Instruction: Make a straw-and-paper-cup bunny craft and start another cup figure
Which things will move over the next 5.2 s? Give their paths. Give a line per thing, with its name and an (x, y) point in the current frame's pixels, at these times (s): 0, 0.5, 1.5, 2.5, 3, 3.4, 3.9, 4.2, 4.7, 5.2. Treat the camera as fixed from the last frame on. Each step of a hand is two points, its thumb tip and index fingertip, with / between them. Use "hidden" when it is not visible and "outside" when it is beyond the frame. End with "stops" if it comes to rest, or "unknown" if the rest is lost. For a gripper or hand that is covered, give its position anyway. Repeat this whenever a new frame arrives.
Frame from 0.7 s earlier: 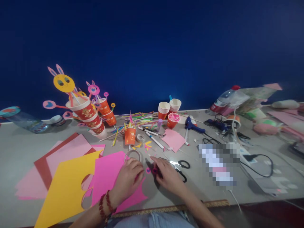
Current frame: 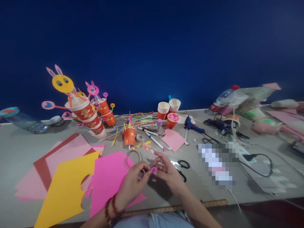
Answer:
black-handled scissors: (176, 167) (176, 167) (178, 169) (165, 185) (166, 185) (166, 185) (167, 185) (168, 184) (171, 172) (171, 168)
right hand: (153, 171)/(154, 153) (155, 165)/(157, 151) (187, 175)/(183, 157) (168, 200)/(163, 175) (169, 200)/(167, 177) (167, 201)/(167, 176) (167, 200)/(167, 177) (167, 197)/(169, 175) (169, 180)/(172, 163) (180, 176)/(174, 159)

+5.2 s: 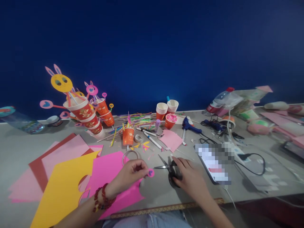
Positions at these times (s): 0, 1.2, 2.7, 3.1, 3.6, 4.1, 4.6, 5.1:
pink paper circle with blue heart: (151, 173) (151, 166) (149, 165) (150, 165) (156, 160) hidden hidden hidden
large thin tape roll: (131, 158) (131, 158) (131, 158) (131, 158) (131, 158) (131, 159) (136, 159) (142, 158)
left hand: (152, 170)/(148, 174) (147, 165)/(146, 170) (147, 164)/(147, 168) (146, 165)/(146, 170) (143, 172)/(146, 169) (134, 168)/(135, 165) (138, 165)/(141, 165) (142, 169)/(148, 162)
right hand: (177, 176)/(172, 158) (155, 163)/(156, 153) (151, 164)/(151, 166) (151, 165)/(154, 166) (157, 160)/(159, 163) (155, 162)/(155, 165) (145, 166)/(142, 161) (149, 162)/(151, 164)

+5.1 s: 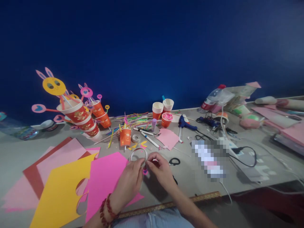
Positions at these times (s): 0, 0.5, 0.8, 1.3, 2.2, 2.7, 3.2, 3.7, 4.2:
pink paper circle with blue heart: (145, 172) (145, 172) (145, 172) (145, 172) (145, 172) (146, 172) (150, 172) (152, 178) (152, 179)
large thin tape roll: (139, 158) (139, 158) (138, 159) (140, 161) (131, 158) stops
left hand: (140, 168)/(146, 162) (140, 166)/(145, 160) (140, 167)/(145, 164) (137, 163)/(141, 163) (143, 172)/(145, 172) (142, 172)/(145, 171) (151, 171)/(147, 167) (153, 179)/(153, 167) (152, 177)/(150, 177)
right hand: (147, 161)/(148, 163) (147, 164)/(149, 161) (146, 164)/(147, 166) (150, 163)/(150, 167) (160, 162)/(162, 166) (159, 166)/(155, 152) (156, 167)/(155, 154) (153, 174)/(149, 159) (154, 174)/(149, 156)

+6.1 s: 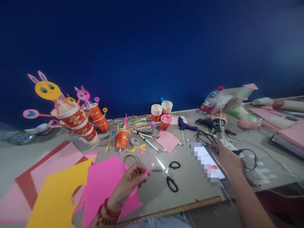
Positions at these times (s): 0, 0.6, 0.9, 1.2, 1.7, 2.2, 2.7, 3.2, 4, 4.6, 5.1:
left hand: (147, 174)/(147, 172) (148, 174)/(147, 170) (148, 175)/(147, 171) (148, 175)/(147, 172) (148, 173)/(146, 173) (147, 170)/(145, 172) (148, 171)/(145, 174) (147, 172)/(145, 178) stops

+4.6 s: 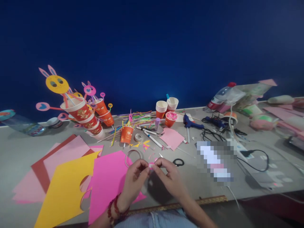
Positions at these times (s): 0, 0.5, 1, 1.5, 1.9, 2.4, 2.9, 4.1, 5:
right hand: (154, 164)/(155, 172) (154, 167)/(150, 168) (153, 166)/(149, 166) (153, 166)/(150, 166) (153, 166)/(150, 166) (153, 166)/(149, 165) (152, 165)/(149, 165) (154, 166)/(150, 166) (154, 167)/(150, 167)

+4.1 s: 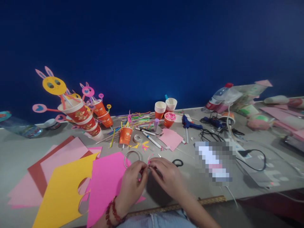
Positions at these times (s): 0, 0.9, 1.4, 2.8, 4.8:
pink paper circle with blue heart: (149, 165) (149, 165) (149, 166) (151, 168) (156, 164)
left hand: (145, 168)/(148, 173) (145, 168)/(148, 173) (145, 169)/(148, 174) (145, 169)/(146, 175) (123, 135)/(117, 128)
right hand: (153, 167)/(148, 167) (153, 168)/(148, 168) (152, 169)/(149, 169) (175, 156)/(175, 159) (158, 162)/(161, 166)

